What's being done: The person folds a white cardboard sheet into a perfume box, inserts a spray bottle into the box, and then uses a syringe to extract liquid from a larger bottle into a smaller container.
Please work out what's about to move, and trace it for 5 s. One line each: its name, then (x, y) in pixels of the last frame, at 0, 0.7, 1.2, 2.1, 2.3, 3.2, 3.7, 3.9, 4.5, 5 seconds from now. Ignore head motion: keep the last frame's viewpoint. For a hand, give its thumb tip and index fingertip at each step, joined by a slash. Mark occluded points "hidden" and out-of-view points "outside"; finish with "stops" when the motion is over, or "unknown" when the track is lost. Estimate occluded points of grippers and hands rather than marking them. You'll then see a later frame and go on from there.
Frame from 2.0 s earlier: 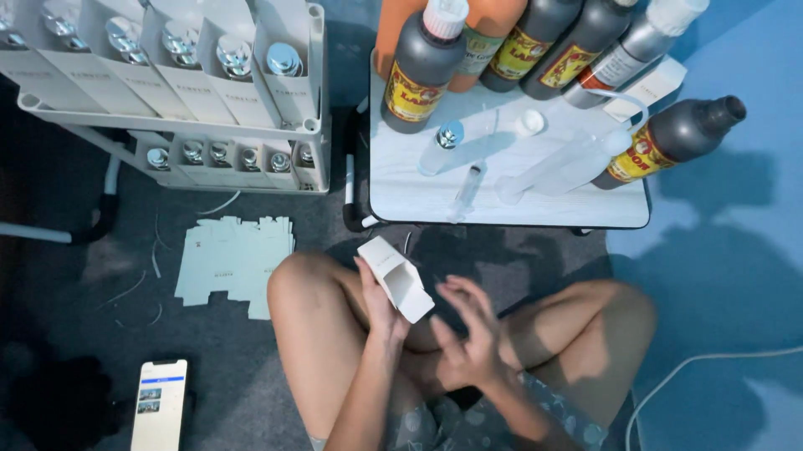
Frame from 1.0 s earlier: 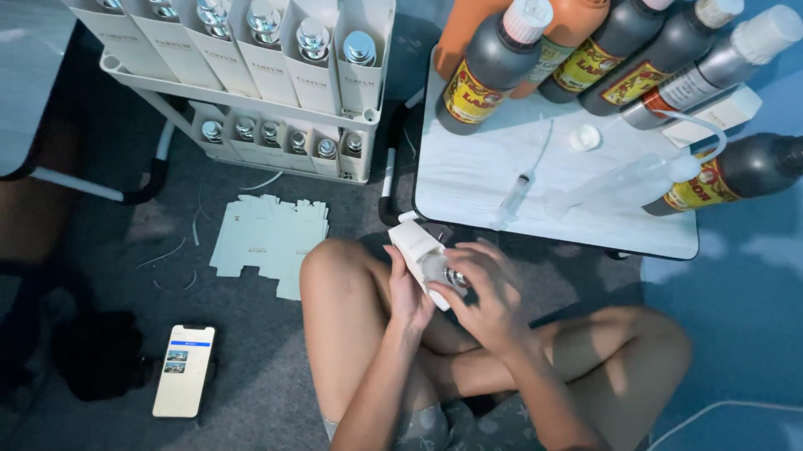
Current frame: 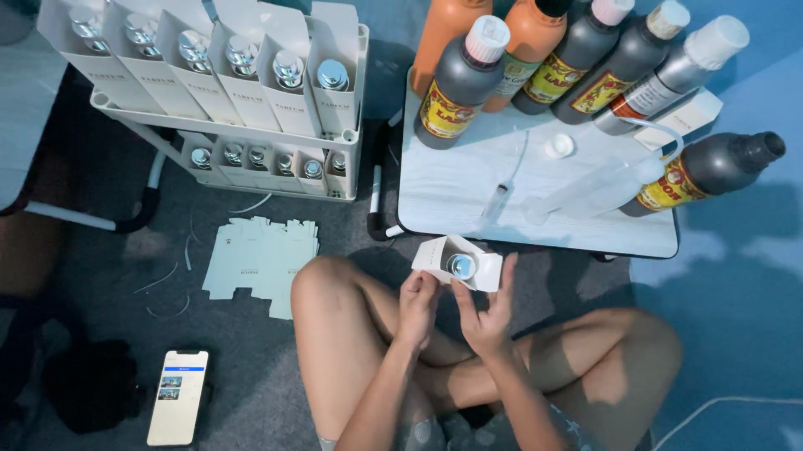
white cardboard perfume box: (454, 262) (432, 247) (444, 220) outside outside outside outside outside (361, 2) (352, 2)
small spray bottle with silver cap: (459, 266) (452, 244) (459, 214) outside outside outside outside outside (357, 10) hidden
left hand: (426, 271)/(437, 259) (409, 264)/(363, 243) (417, 275)/(362, 227) (381, 264)/(352, 234) (381, 263)/(355, 234) (388, 258)/(359, 231) (380, 248)/(362, 235) stops
right hand: (451, 282)/(505, 258) (403, 261)/(452, 224) (395, 245)/(417, 207) outside outside outside (348, 1)/outside (350, 4)/outside (358, 52)/(350, 10) (353, 60)/(349, 13)

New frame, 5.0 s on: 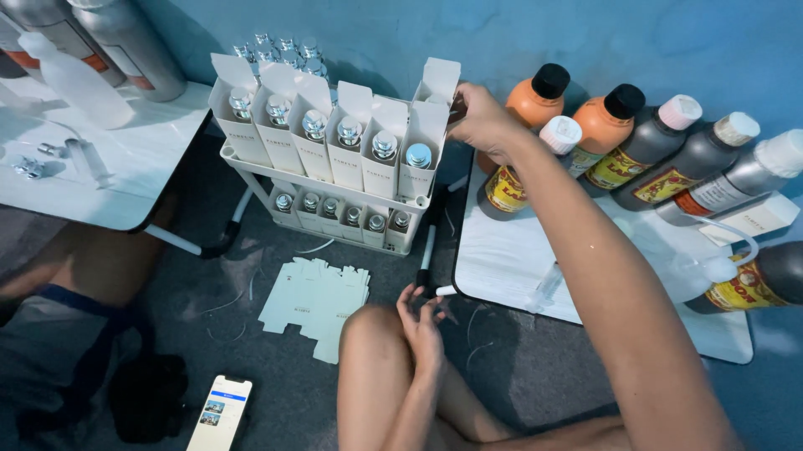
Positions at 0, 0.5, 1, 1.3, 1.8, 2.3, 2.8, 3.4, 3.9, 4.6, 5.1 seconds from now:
left hand: (429, 302)/(412, 286) (428, 304)/(413, 286) (427, 307)/(416, 295) (492, 336)/(490, 328) (550, 321)/(539, 295) (495, 313)/(478, 288) (481, 398)/(440, 366) (409, 331)/(397, 327) unknown
right hand: (431, 137)/(433, 100) (438, 119)/(432, 95) (596, 233)/(592, 228) (589, 382)/(584, 380) (558, 368)/(560, 363) (575, 357)/(572, 344) outside/(564, 449) (652, 430)/(676, 434) (649, 419)/(663, 434) (636, 421)/(659, 425) (650, 440)/(673, 440)

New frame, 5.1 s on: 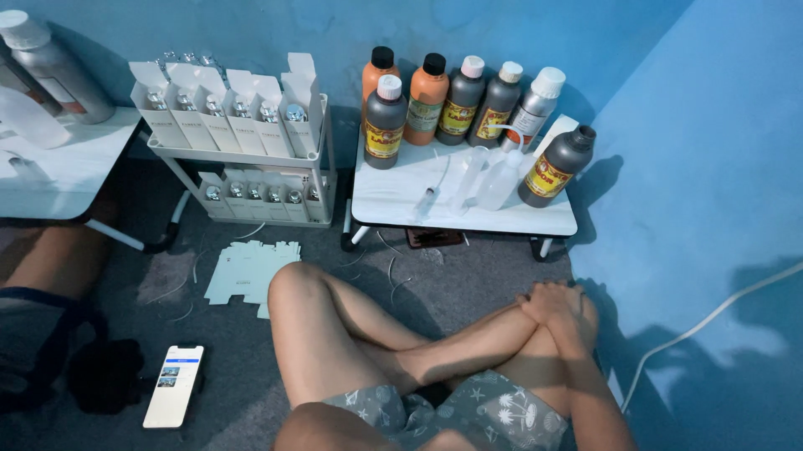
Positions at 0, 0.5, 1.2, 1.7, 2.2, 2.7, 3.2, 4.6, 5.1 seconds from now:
clear plastic syringe with thin tube: (425, 202) (425, 202) (425, 202) (425, 202) (425, 202) (425, 202) (425, 202) (498, 289) (578, 221)
left hand: (439, 268)/(453, 273) outside (350, 291)/(340, 298) (361, 308)/(358, 304) (440, 398)/(396, 381) (337, 317)/(325, 319) (380, 358)/(344, 350) (469, 339)/(484, 329) (454, 275)/(454, 248)
right hand: (516, 298)/(538, 300) (521, 300)/(539, 302) (478, 311)/(492, 316) (534, 332)/(557, 345) (520, 323)/(542, 344) (472, 293)/(487, 303) (471, 285)/(483, 298) (486, 352)/(475, 305) (601, 257)/(593, 244)

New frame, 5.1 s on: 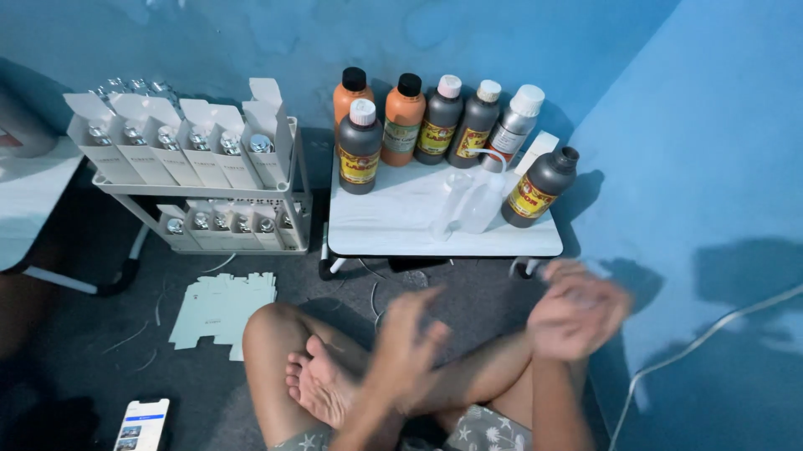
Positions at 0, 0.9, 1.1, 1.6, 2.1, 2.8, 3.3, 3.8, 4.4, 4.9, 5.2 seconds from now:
clear plastic syringe with thin tube: (575, 276) (536, 139) (535, 139) (547, 226) hidden hidden hidden (466, 315) (462, 308) (469, 304) (473, 304)
left hand: (442, 326)/(440, 291) (365, 325)/(355, 332) (366, 326)/(354, 333) (356, 341)/(355, 343) (362, 366)/(334, 355) (368, 338)/(344, 350) (396, 335)/(366, 344) (388, 333)/(354, 350) (368, 314)/(353, 336) (364, 313)/(352, 332) (360, 313)/(353, 327)
right hand: (598, 307)/(589, 293) (586, 130)/(583, 119) (582, 127)/(580, 118) (589, 282)/(576, 257) (463, 316)/(457, 317) (463, 310)/(452, 314) (456, 320)/(451, 307) (460, 321)/(457, 311) (452, 310)/(453, 301) (461, 305)/(460, 293) (469, 290)/(469, 274)

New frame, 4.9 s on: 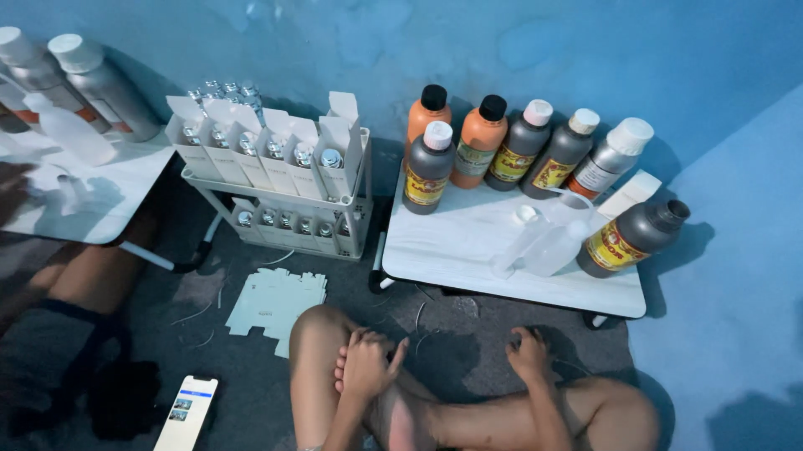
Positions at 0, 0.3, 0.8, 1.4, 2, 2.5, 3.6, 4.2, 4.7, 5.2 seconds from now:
clear plastic syringe with thin tube: (519, 343) (525, 347) (538, 357) (538, 357) (538, 357) (529, 355) outside (771, 185) (722, 191) (724, 183)
left hand: (407, 343)/(392, 359) (403, 342)/(393, 354) (400, 339)/(389, 355) (402, 338)/(390, 354) (403, 340)/(392, 350) (401, 339)/(389, 354) (446, 354)/(427, 349) (451, 351)/(430, 351) (479, 262)/(466, 269) (476, 237)/(461, 249)
right hand: (511, 343)/(511, 330) (523, 334)/(526, 317) (640, 255)/(705, 248) (612, 252)/(669, 226) (553, 356)/(553, 334) (529, 363)/(520, 345) outside outside/(799, 167) (796, 155)/(754, 145) (785, 153)/(743, 135)

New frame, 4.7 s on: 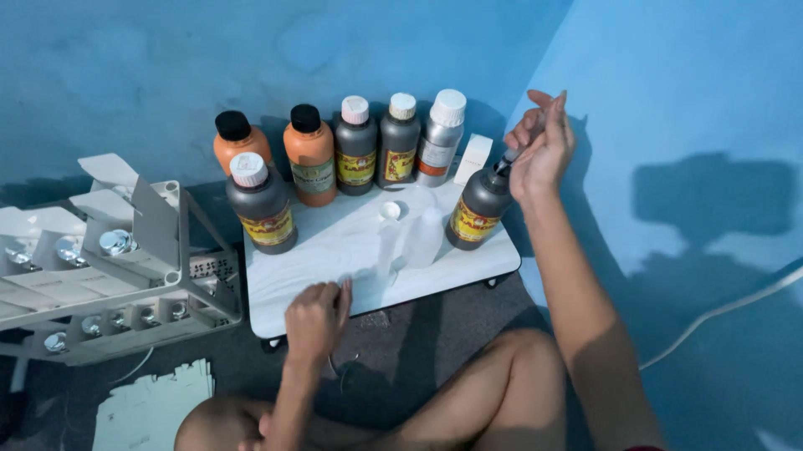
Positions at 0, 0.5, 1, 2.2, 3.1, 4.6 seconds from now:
clear plastic syringe with thin tube: (523, 145) (523, 136) (517, 134) (526, 139) (519, 140) (552, 133)
left hand: (349, 286)/(340, 299) (341, 259)/(332, 275) stops
right hand: (564, 96)/(534, 94) (556, 95)/(524, 87) (541, 91)/(528, 103) (576, 89)/(530, 113) (553, 90)/(520, 110) (624, 96)/(567, 139)

